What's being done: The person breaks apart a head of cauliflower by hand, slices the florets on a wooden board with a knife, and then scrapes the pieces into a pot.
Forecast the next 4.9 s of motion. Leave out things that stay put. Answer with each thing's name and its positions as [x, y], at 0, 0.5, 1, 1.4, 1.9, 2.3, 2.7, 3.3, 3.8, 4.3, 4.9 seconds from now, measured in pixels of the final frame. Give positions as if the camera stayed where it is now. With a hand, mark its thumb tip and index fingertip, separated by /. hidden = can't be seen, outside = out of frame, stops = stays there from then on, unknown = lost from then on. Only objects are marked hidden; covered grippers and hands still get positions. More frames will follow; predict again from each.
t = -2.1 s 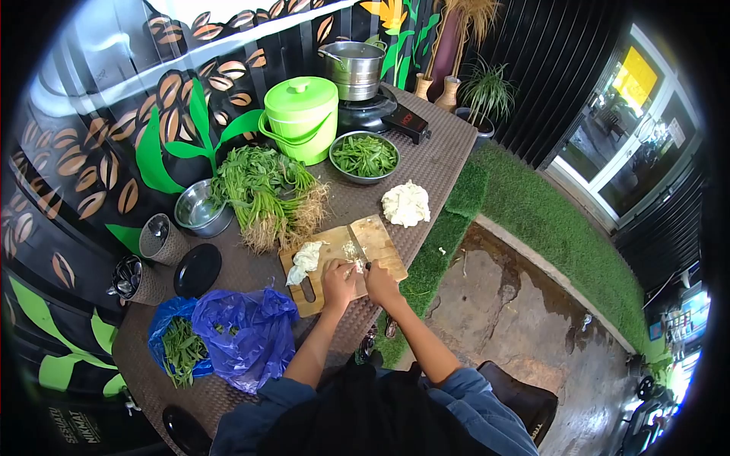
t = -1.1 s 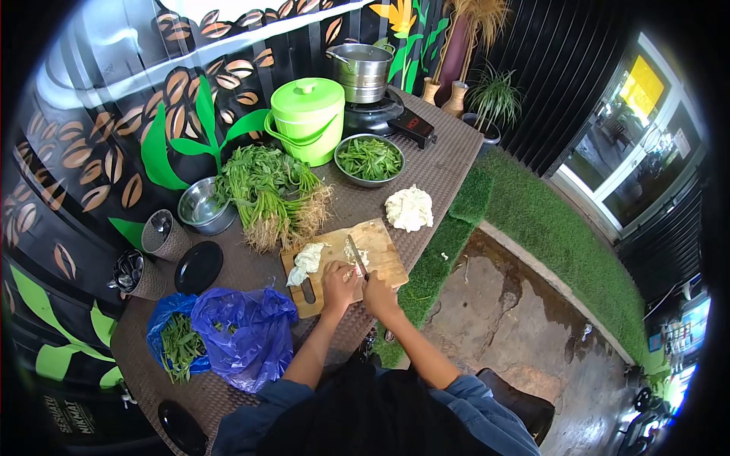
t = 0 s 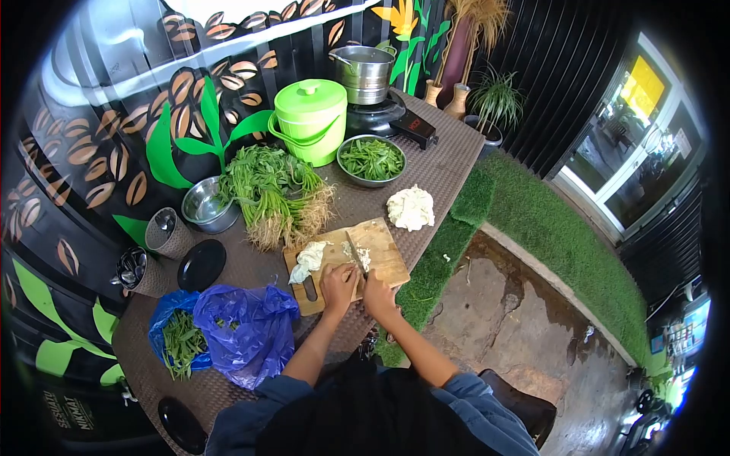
kitchen knife with black handle: [358, 258] [357, 255] [357, 258] [364, 258] [382, 252] [363, 252] [361, 262] [361, 255] [358, 253] [358, 257] [353, 261]
left hand: [355, 268]/[352, 264] [355, 266]/[347, 262] [354, 266]/[347, 261] [352, 268]/[348, 263] [343, 251]/[347, 239] [355, 263]/[355, 258] [352, 263]/[350, 260] [352, 259]/[351, 255] [354, 272]/[351, 264] stops
right hand: [362, 277]/[373, 275] [362, 277]/[373, 274] [364, 278]/[373, 274] [373, 276]/[382, 275] [386, 271]/[395, 271] [368, 270]/[379, 269] [365, 283]/[376, 281] [368, 275]/[379, 273] [365, 275]/[374, 272] [365, 280]/[373, 275] [362, 286]/[370, 280]

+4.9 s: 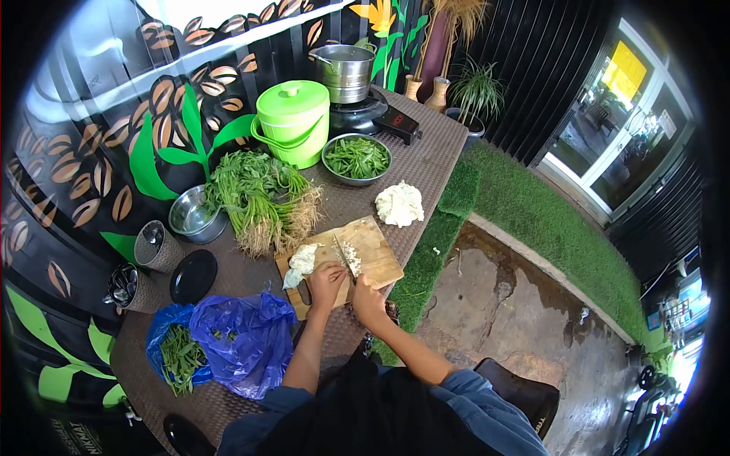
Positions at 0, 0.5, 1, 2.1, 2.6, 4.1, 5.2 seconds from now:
left hand: [346, 269]/[343, 264] [346, 271]/[344, 267] [345, 271]/[343, 267] [342, 271]/[339, 267] [334, 257]/[329, 247] [337, 267]/[335, 261] [339, 273]/[339, 268]

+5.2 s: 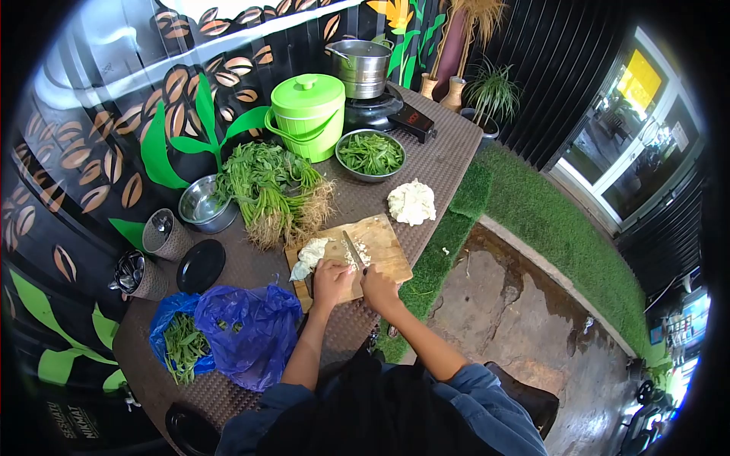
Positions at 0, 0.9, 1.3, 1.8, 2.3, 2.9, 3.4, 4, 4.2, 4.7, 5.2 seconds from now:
kitchen knife with black handle: [355, 253] [352, 254] [353, 253] [351, 254] [349, 250] [378, 241] [361, 252] [358, 255] [363, 249] [358, 255] [357, 251]
left hand: [348, 269]/[348, 264] [349, 267]/[348, 262] [349, 266]/[347, 263] [350, 266]/[348, 264] [349, 266]/[347, 264] [340, 261]/[335, 246] [342, 259]/[346, 254] [341, 251]/[343, 238] [346, 254]/[350, 245] [347, 262]/[344, 256] [347, 260]/[346, 255]
right hand: [361, 275]/[372, 272] [358, 277]/[370, 275] [359, 275]/[371, 273] [355, 278]/[367, 275] [354, 274]/[367, 271] [382, 262]/[390, 264] [369, 272]/[378, 267] [367, 281]/[377, 277] [374, 265]/[380, 265] [363, 279]/[374, 275] [364, 277]/[372, 273]

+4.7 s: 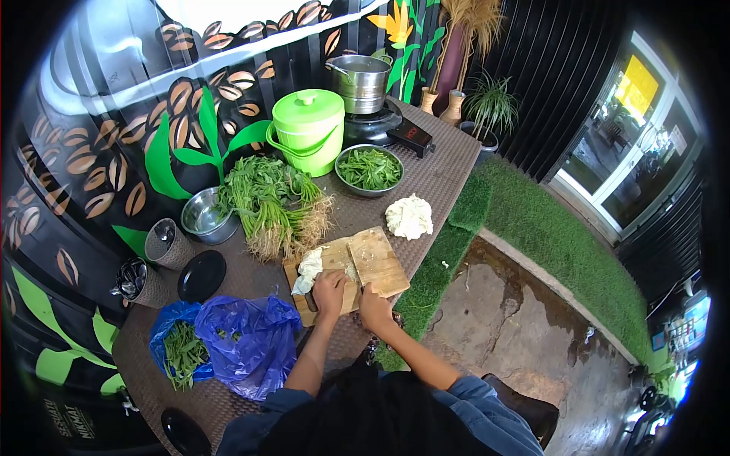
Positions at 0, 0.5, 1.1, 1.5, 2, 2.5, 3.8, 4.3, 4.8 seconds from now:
kitchen knife with black handle: [356, 268] [354, 264] [356, 262] [366, 256] [361, 254] [360, 252] [379, 244] [366, 256] [364, 260]
left hand: [345, 275]/[342, 269] [345, 273]/[344, 268] [346, 272]/[345, 269] [353, 263]/[353, 260] stops
right hand: [360, 292]/[371, 288] [361, 290]/[369, 286] [363, 284]/[373, 280] [374, 275]/[385, 273] [368, 278]/[375, 275] [368, 277]/[375, 271] [383, 265]/[392, 263] [371, 278]/[380, 274] [369, 284]/[377, 281]

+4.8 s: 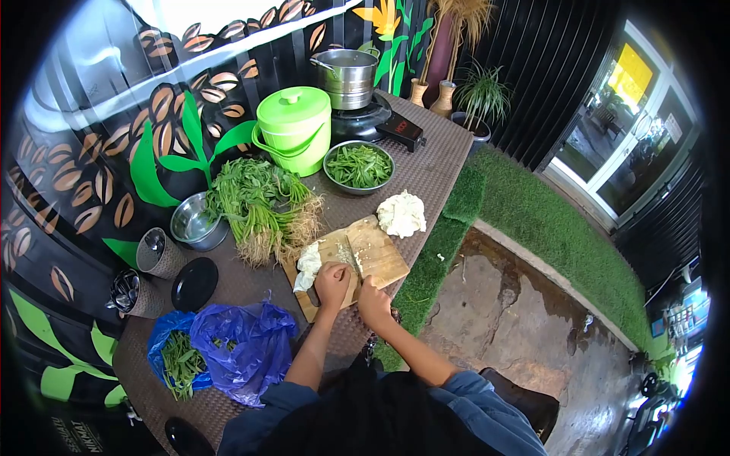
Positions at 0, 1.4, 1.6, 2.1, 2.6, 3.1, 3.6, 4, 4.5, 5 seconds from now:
kitchen knife with black handle: [356, 261] [370, 243] [368, 246] [377, 245] [388, 224] [429, 149] [422, 78] [391, 30] [370, 34] [380, 34]
wooden cutting board: [343, 267] [341, 267] [340, 267] [332, 280] [342, 270] [397, 174] [392, 87] [355, 47] [332, 49] [335, 53]
small chopped cauliflower pieces: [352, 260] [352, 260] [347, 263] [342, 271] [349, 259] [419, 150] [410, 65] [366, 28] [340, 32] [341, 38]
cauliflower chunk with pale leaf: [308, 264] [308, 264] [306, 266] [299, 271] [302, 266] [366, 159] [356, 70] [318, 35] [297, 46] [301, 50]
left hand: [348, 267]/[348, 264] [326, 281]/[298, 271] [323, 281]/[284, 275] [315, 286]/[287, 280] [320, 282]/[297, 270] [356, 201]/[344, 189] [339, 111]/[329, 102] [307, 66]/[302, 58] [297, 65]/[293, 63] [301, 69]/[296, 65]
right hand: [363, 285]/[371, 282] [381, 264]/[389, 258] [378, 265]/[386, 257] [381, 260]/[386, 260] [398, 244]/[401, 242] [441, 164]/[445, 172] [430, 85]/[434, 96] [396, 38]/[398, 47] [371, 48]/[370, 48] [378, 48]/[377, 46]

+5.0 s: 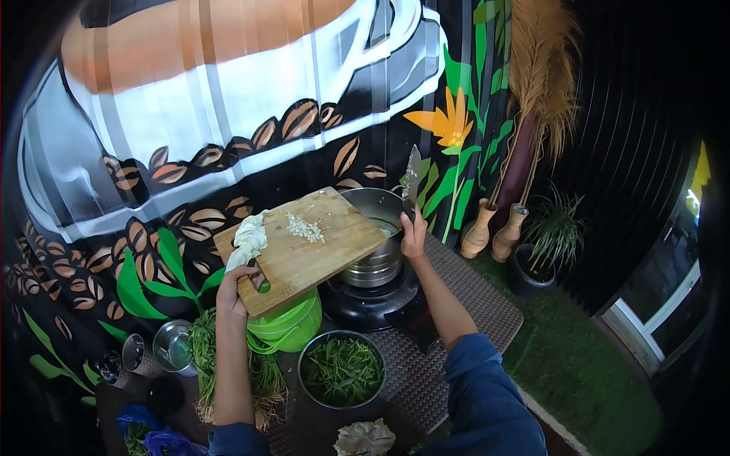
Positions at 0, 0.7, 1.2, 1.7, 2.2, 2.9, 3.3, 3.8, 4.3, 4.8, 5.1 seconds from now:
kitchen knife with black handle: [412, 182] [393, 184] [337, 227] [357, 212] [389, 206] [384, 222] [397, 203] [397, 234] [353, 243] [384, 221] [399, 214]
wooden cutting board: [301, 247] [320, 233] [333, 227] [320, 230] [308, 229] [310, 219] [312, 222] [309, 216] [321, 224] [317, 227] [309, 230]
small chopped cauliflower pieces: [305, 229] [329, 216] [346, 212] [361, 211] [378, 241] stops
cauliflower chunk with pale leaf: [248, 241] [274, 221] [300, 216] [289, 219] [273, 218] [271, 213] [274, 214] [265, 212] [288, 213] [281, 218] [273, 220]
left hand: [253, 266]/[253, 252] [284, 246]/[281, 236] [312, 242]/[294, 220] [303, 244]/[284, 224] [286, 244]/[268, 223] [284, 232]/[276, 218] [284, 235]/[277, 221] [275, 231]/[269, 223] [302, 237]/[283, 217] [293, 244]/[280, 224] [284, 248]/[271, 228]
right hand: [403, 211]/[406, 202] [401, 212]/[406, 213] [358, 249]/[370, 249] [369, 231]/[378, 228] [396, 222]/[407, 220] [401, 248]/[410, 238] [415, 216]/[410, 233] [422, 244]/[419, 262] [374, 259]/[385, 256] [397, 240]/[407, 241] [407, 230]/[418, 233]

